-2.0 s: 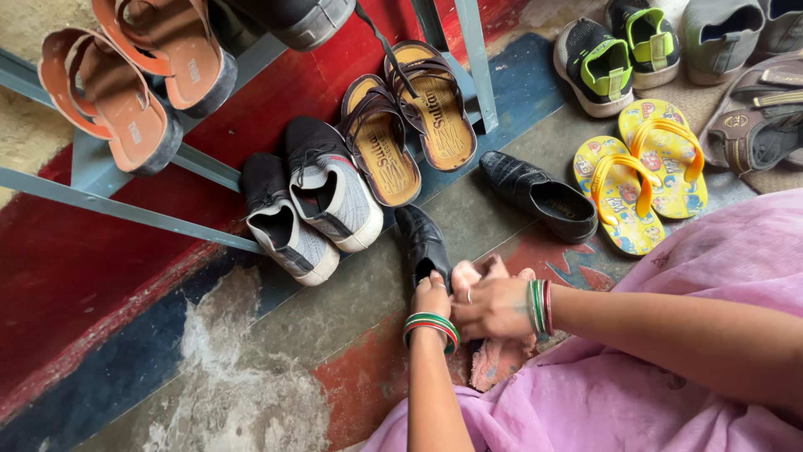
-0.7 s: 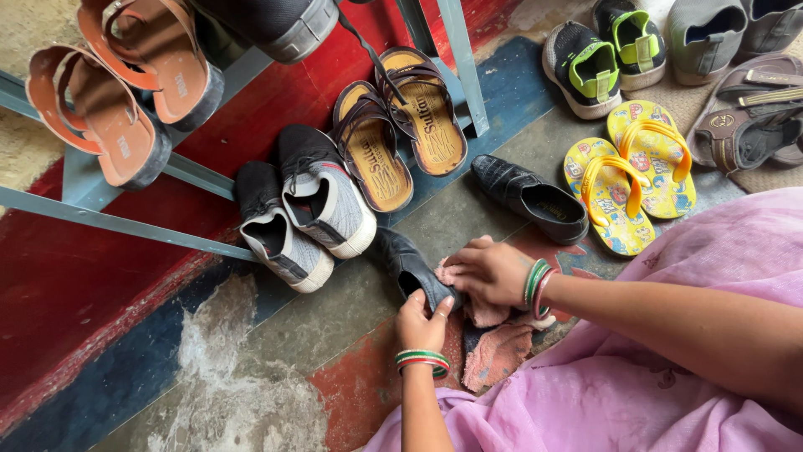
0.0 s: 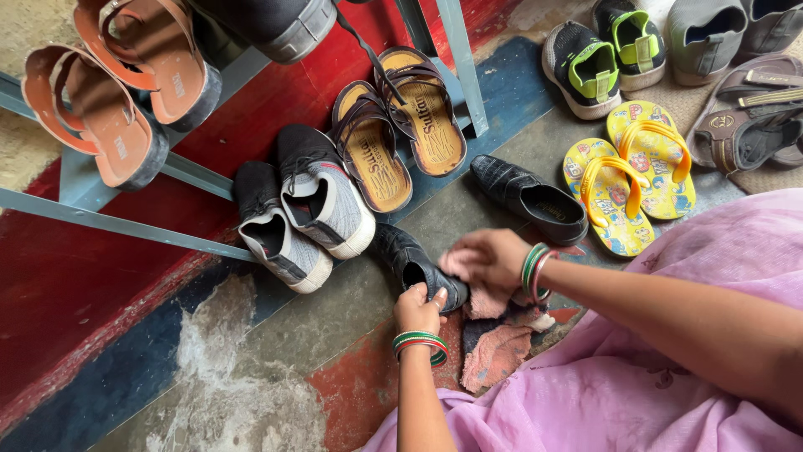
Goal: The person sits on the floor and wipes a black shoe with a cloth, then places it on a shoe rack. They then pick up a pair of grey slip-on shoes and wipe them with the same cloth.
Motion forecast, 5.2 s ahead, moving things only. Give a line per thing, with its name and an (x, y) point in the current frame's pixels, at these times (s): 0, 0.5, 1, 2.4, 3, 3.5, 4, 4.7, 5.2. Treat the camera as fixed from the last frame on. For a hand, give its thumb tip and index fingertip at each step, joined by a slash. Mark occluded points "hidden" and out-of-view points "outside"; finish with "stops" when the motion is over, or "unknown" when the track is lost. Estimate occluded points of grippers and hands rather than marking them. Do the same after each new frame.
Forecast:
black leather shoe: (418, 266) (414, 268) (416, 262) (416, 259) (422, 252) (435, 278) (435, 267) (447, 258) (444, 254)
pink and dark cloth: (496, 324) (493, 328) (493, 328) (494, 331) (491, 338) (493, 310) (497, 301) stops
left hand: (445, 288)/(444, 290) (427, 275)/(439, 281) (436, 268)/(442, 273) (437, 266)/(456, 275) (439, 274)/(440, 279) (456, 311)/(444, 305) (448, 316)/(426, 299) (462, 297)/(417, 270) (445, 282)/(420, 264)
right hand: (457, 272)/(450, 253) (469, 288)/(447, 278) (465, 283)/(448, 274) (460, 289)/(450, 279) (476, 313)/(458, 309) (464, 238)/(462, 217) (471, 218)/(464, 200) (470, 282)/(426, 256) (477, 255)/(439, 251)

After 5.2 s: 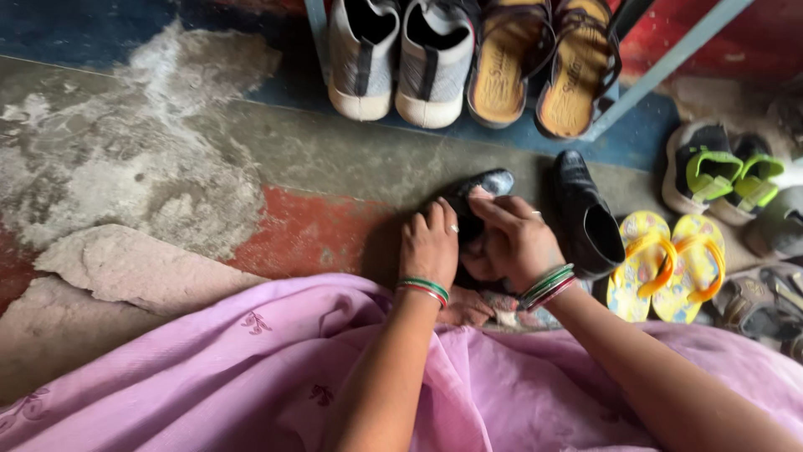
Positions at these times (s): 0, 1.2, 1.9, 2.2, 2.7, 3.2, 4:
pink and dark cloth: (483, 276) (499, 271) (502, 268) stops
left hand: (443, 228)/(437, 197) (453, 232)/(453, 201) (444, 241)/(445, 206) (444, 243)/(446, 209) (461, 254)/(462, 226) stops
right hand: (500, 231)/(478, 200) (515, 215)/(498, 187) (520, 211)/(516, 180) (517, 199)/(509, 176) (515, 201)/(488, 177) (486, 233)/(467, 205) (509, 221)/(488, 177)

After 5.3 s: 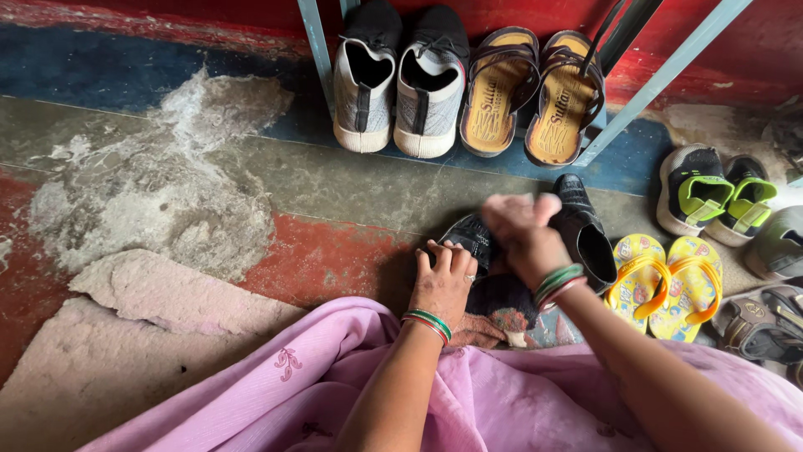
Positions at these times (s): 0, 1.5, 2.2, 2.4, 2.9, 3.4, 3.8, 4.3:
pink and dark cloth: (508, 291) (498, 299) (501, 298) (501, 300) (504, 301) (504, 299) (501, 294) (488, 297)
left hand: (463, 278)/(462, 251) (466, 280)/(463, 251) (462, 291)/(464, 257) (461, 284)/(463, 257) (465, 282)/(464, 256) (480, 287)/(464, 259) (473, 252)/(444, 244) (470, 248)/(454, 245)
right hand: (513, 240)/(485, 215) (496, 251)/(466, 226) (503, 249)/(470, 222) (498, 250)/(468, 219) (501, 246)/(488, 225) (510, 242)/(499, 219) (501, 240)/(490, 218) (507, 237)/(509, 203)

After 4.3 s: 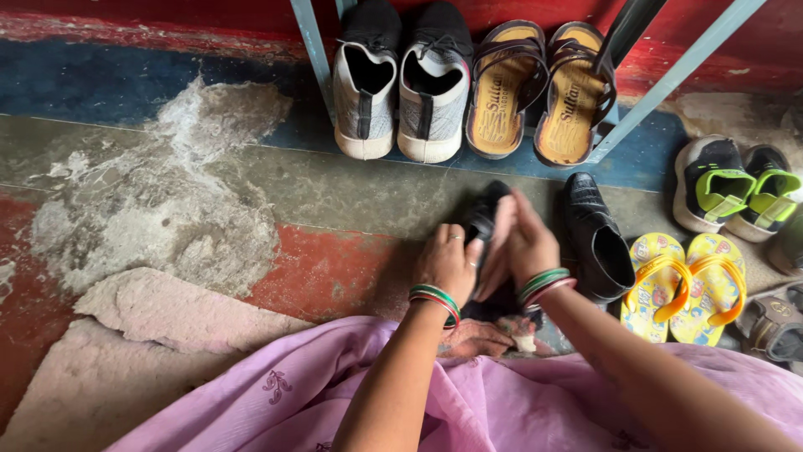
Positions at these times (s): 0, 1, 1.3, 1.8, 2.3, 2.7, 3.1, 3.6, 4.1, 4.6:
black leather shoe: (483, 223) (505, 229) (496, 222) (506, 224) (498, 235) (483, 210) (484, 205) (477, 213) (443, 165) (456, 249)
pink and dark cloth: (499, 291) (528, 281) (522, 289) (531, 288) (524, 288) (504, 297) (507, 291) (555, 315) (482, 248) (481, 295)
left hand: (478, 242)/(461, 239) (499, 240)/(483, 238) (494, 235)/(479, 233) (503, 243)/(488, 239) (491, 244)/(473, 239) (472, 230)/(449, 227) (488, 241)/(471, 244) (465, 164)/(461, 181) (419, 127)/(419, 139) (417, 132)/(425, 139)
right hand: (516, 228)/(517, 192) (530, 213)/(538, 185) (518, 226)/(526, 204) (540, 222)/(531, 206) (527, 214)/(523, 192) (494, 246)/(498, 217) (506, 246)/(498, 213) (495, 250)/(478, 144) (437, 126)/(448, 120) (421, 162)/(412, 104)

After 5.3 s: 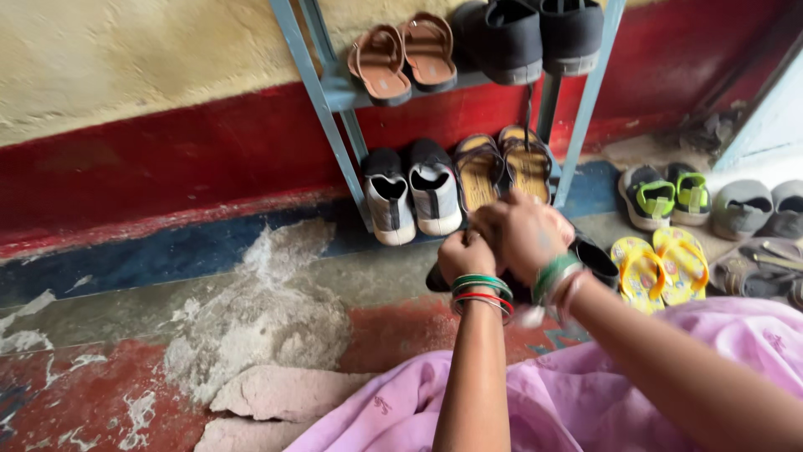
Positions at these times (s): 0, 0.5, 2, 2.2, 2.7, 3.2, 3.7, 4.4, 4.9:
black leather shoe: (442, 276) (440, 274) (467, 234) (468, 236) (516, 264) (492, 287) (507, 280) (504, 296) (537, 267)
pink and dark cloth: (521, 289) (518, 283) (535, 297) (516, 273) (540, 308) (518, 313) (524, 310) (527, 321) (505, 277)
left hand: (473, 226)/(473, 232) (477, 230)/(478, 241) (493, 243)/(494, 241) (493, 253)/(495, 255) (520, 291)/(523, 286) (491, 314)/(474, 291) (471, 271)/(477, 291) (487, 305)/(480, 302) (512, 320)/(492, 302)
right hand: (478, 228)/(478, 215) (475, 220)/(476, 211) (514, 250)/(502, 230) (519, 266)/(506, 243) (540, 252)/(541, 242) (517, 281)/(506, 263) (527, 263)/(519, 251) (513, 281)/(502, 274) (503, 303)/(488, 301)

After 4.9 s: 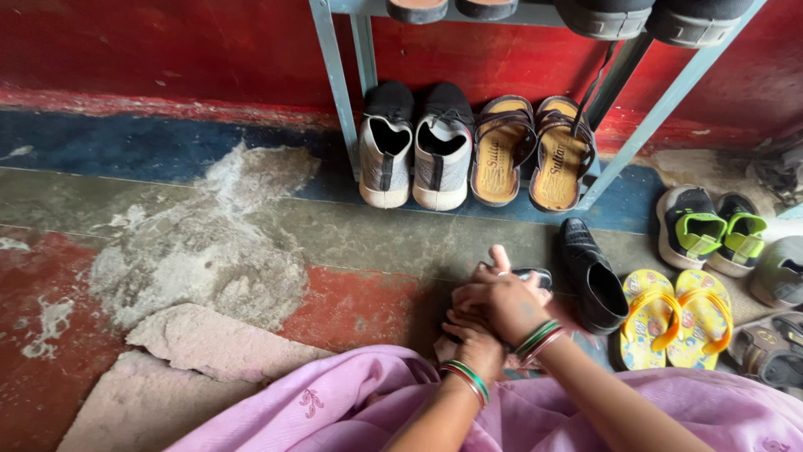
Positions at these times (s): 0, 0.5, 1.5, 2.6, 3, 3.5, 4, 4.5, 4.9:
black leather shoe: (532, 279) (534, 277) (477, 302) (491, 279) (491, 277) (486, 269) (487, 265) (495, 279) (511, 265)
black leather shoe: (591, 274) (591, 274) (591, 274) (591, 274) (591, 274) (591, 274) (596, 252) (544, 281) (563, 295)
pink and dark cloth: (492, 282) (482, 281) (515, 310) (510, 336) (515, 328) (503, 333) (513, 347) stops
left hand: (487, 330)/(470, 305) (510, 345)/(481, 315) (491, 326)/(476, 305) (461, 298)/(453, 294) (463, 300)/(457, 297) (460, 298)/(457, 299) (464, 296)/(464, 296) (498, 282)/(492, 288) (510, 288)/(509, 289)
right hand: (482, 310)/(466, 305) (477, 306)/(462, 299) (498, 309)/(491, 278) (520, 286)/(515, 260) (534, 275)/(530, 251) (511, 290)/(512, 283) (574, 298)/(592, 290) (552, 297)/(548, 287) (574, 302)/(574, 293)

